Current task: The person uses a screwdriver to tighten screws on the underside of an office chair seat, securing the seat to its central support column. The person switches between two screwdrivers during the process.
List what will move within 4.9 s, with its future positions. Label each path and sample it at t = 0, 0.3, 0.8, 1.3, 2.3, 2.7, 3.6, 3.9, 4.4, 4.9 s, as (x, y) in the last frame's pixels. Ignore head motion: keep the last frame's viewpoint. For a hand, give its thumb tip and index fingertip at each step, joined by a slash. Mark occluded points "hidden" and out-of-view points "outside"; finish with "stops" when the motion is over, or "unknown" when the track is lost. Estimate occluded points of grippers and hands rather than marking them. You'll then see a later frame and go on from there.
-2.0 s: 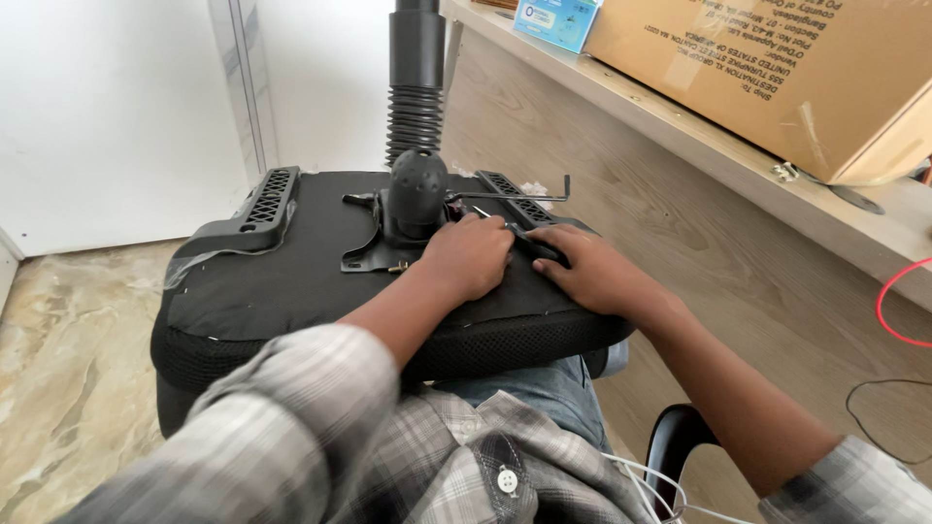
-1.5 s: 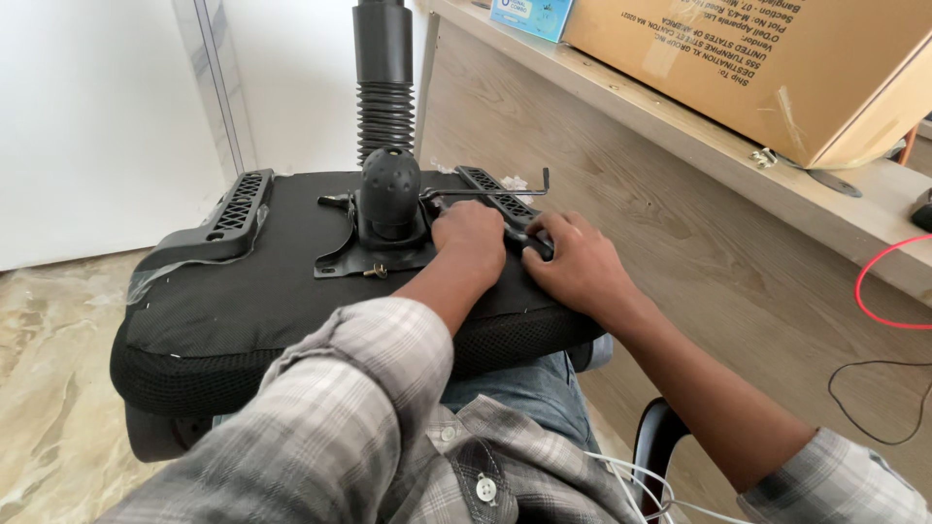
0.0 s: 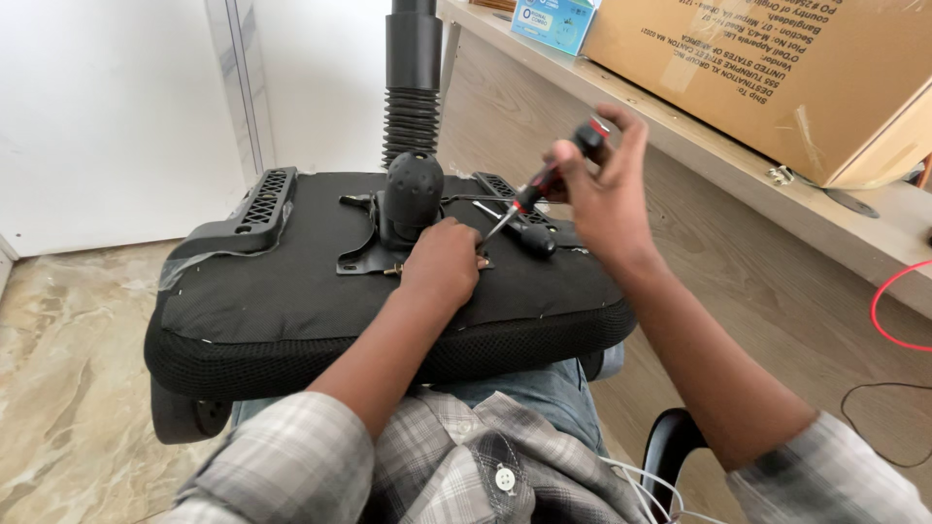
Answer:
red and black screwdriver: (545, 179) (502, 159) (506, 158) (493, 151) (478, 148) (485, 145) (483, 153) (487, 153) (497, 144) (494, 147)
left hand: (482, 263)/(474, 255) (493, 260)/(467, 255) (499, 265)/(478, 256) (497, 261)/(476, 253) (494, 259)/(472, 249) (497, 259)/(478, 252) (496, 259)/(475, 252) (492, 249)/(476, 242) (495, 223)/(488, 226) (489, 217)/(490, 214)
right hand: (562, 148)/(597, 114) (495, 131)/(521, 81) (500, 124)/(524, 79) (491, 117)/(502, 73) (463, 103)/(473, 84) (478, 97)/(479, 76) (479, 93)/(481, 79) (486, 84)/(478, 76) (467, 134)/(513, 63) (479, 180)/(502, 153)

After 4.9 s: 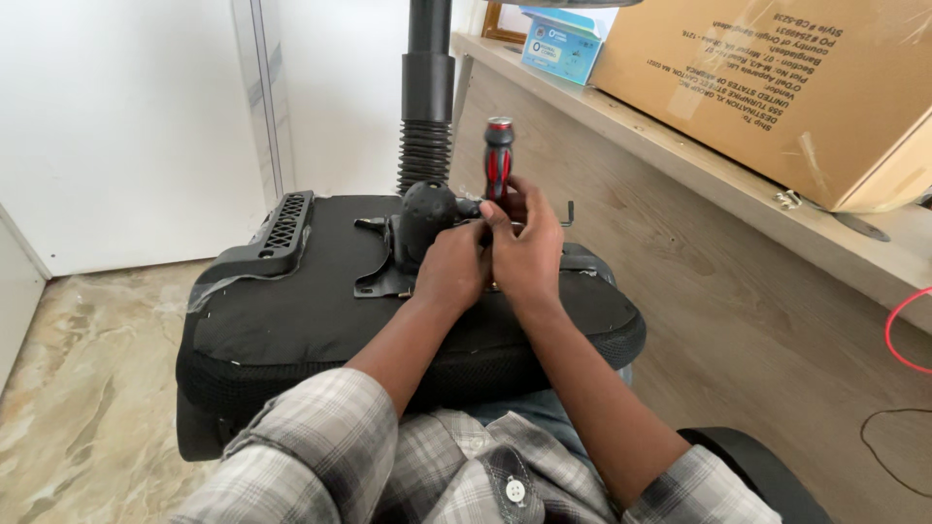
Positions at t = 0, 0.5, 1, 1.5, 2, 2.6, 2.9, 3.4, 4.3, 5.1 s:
right hand: (484, 206)/(506, 180) (480, 214)/(497, 198) (488, 212)/(508, 190) (486, 209)/(509, 185) (494, 206)/(508, 181) (493, 204)/(504, 180) (485, 207)/(526, 180) (495, 205)/(515, 183) (493, 207)/(515, 182) (493, 201)/(507, 173)

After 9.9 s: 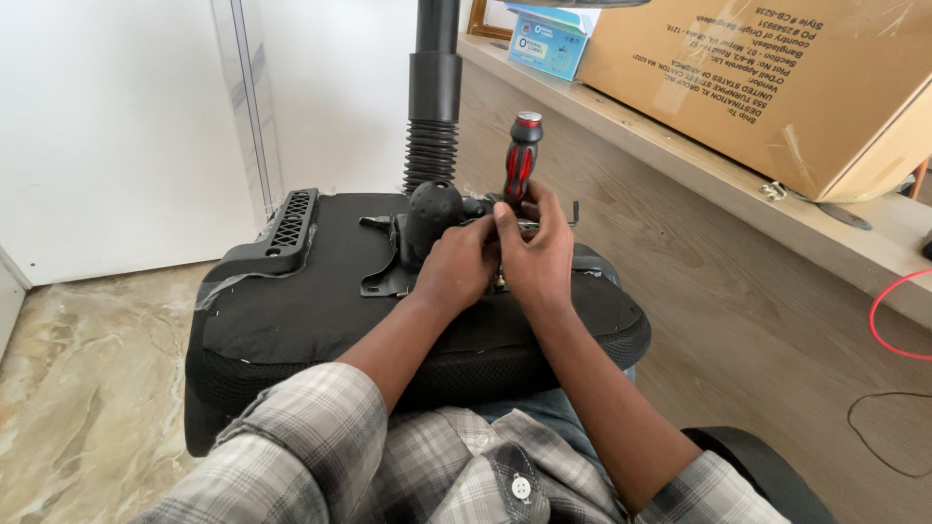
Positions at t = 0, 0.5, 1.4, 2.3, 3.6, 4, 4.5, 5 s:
red and black screwdriver: (518, 169) (513, 168) (509, 170) (519, 171) (511, 164) (501, 161) stops
left hand: (503, 238)/(506, 226) (497, 238)/(497, 229) (498, 241)/(494, 225) (499, 243)/(498, 231) (491, 261)/(499, 229) (493, 252)/(497, 233) (495, 261)/(486, 237) (498, 260)/(487, 244)
right hand: (499, 207)/(519, 183) (493, 212)/(523, 185) (490, 208)/(514, 181) (492, 204)/(515, 181) (494, 205)/(517, 179) (489, 201)/(507, 169) (485, 211)/(508, 204) (480, 217)/(500, 201)

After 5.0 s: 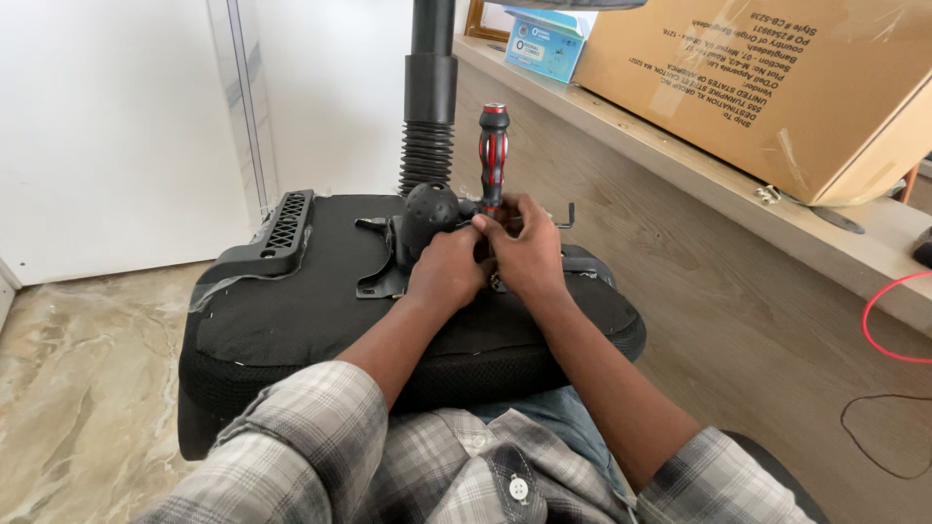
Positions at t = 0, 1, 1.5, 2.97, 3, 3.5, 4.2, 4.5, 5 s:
red and black screwdriver: (492, 164) (491, 167) (492, 153) (516, 161) (513, 164) (510, 173) (482, 191) (468, 207) (521, 172)
left hand: (495, 262)/(483, 246) (493, 266)/(489, 244) (495, 266)/(488, 255) (478, 262)/(478, 256) (475, 264)/(479, 257) (476, 269)/(479, 260) (485, 270)/(475, 264) (476, 276)/(468, 259) (476, 275)/(475, 268)
right hand: (476, 219)/(497, 203) (490, 219)/(502, 191) (495, 208)/(504, 183) (523, 198)/(525, 191) (522, 200)/(523, 193) (524, 208)/(524, 200) (509, 219)/(509, 202) (493, 229)/(492, 212) (509, 215)/(509, 218)

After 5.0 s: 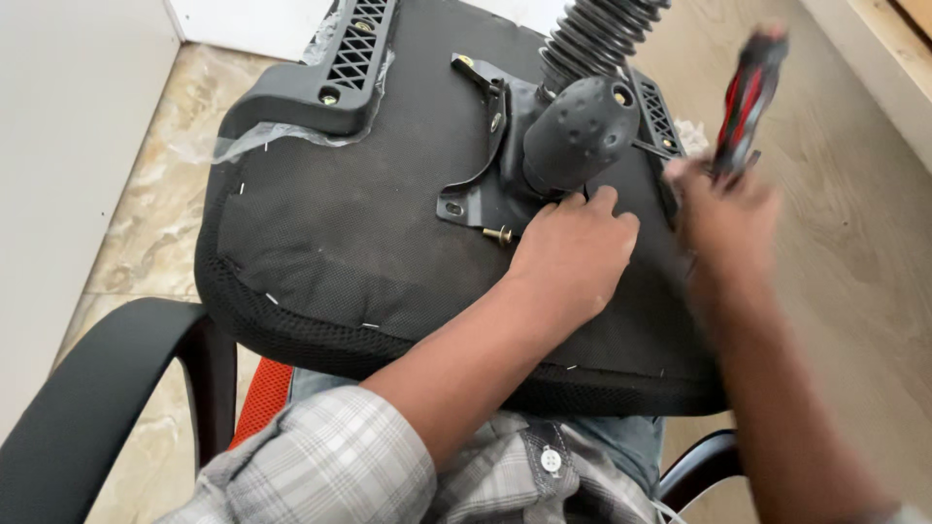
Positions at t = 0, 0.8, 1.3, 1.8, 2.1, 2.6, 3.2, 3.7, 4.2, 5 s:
red and black screwdriver: (741, 116) (630, 122) (688, 114) (692, 210) (713, 209) (718, 208) (681, 201) (643, 219) (824, 178) (765, 192)
brass screw with washer: (498, 234) (498, 234) (498, 234) (498, 234) (498, 234) (498, 234) (498, 234) (498, 234) (500, 236) (454, 204)
left hand: (608, 257)/(611, 247) (620, 264)/(612, 241) (642, 267)/(626, 232) (675, 281)/(662, 242) (673, 276)/(650, 225) (649, 247)/(656, 223) (655, 252)/(659, 233) (409, 148)/(412, 132) (517, 282)/(522, 256) (465, 215)/(460, 197)
right hand: (686, 176)/(683, 179) (630, 143)/(643, 141) (695, 146)/(696, 131) (676, 244)/(672, 233) (673, 251)/(664, 233) (668, 253)/(669, 229) (650, 254)/(669, 246) (645, 262)/(663, 228) (745, 230)/(759, 218) (707, 248)/(714, 228)

